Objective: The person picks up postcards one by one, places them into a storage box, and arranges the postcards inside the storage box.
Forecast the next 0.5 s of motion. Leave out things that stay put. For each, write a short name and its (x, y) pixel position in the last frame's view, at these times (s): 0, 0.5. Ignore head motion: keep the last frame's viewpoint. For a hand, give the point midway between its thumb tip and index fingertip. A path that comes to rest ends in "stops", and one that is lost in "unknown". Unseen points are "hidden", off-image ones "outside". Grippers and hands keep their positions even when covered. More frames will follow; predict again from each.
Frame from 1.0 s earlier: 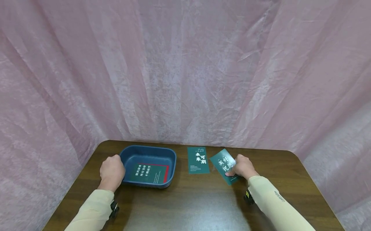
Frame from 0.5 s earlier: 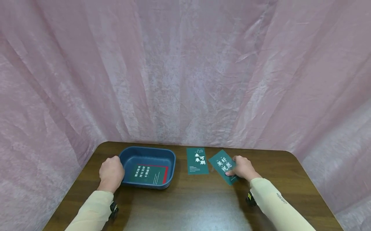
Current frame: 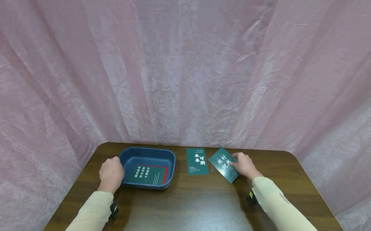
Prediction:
green postcard reading 美好祝愿: (225, 165) (220, 153)
right hand: (229, 159) (224, 147)

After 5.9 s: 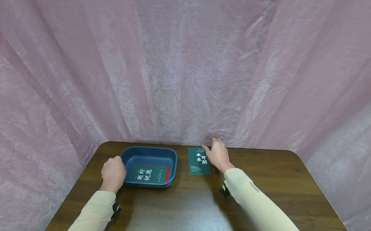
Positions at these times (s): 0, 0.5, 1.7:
green postcard reading 未来可期: (199, 161) (199, 161) (206, 168)
right hand: (205, 141) (203, 156) (209, 168)

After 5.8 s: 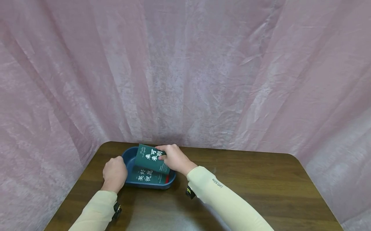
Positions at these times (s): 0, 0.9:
green postcard reading 未来可期: (152, 159) (147, 173)
right hand: (155, 153) (147, 168)

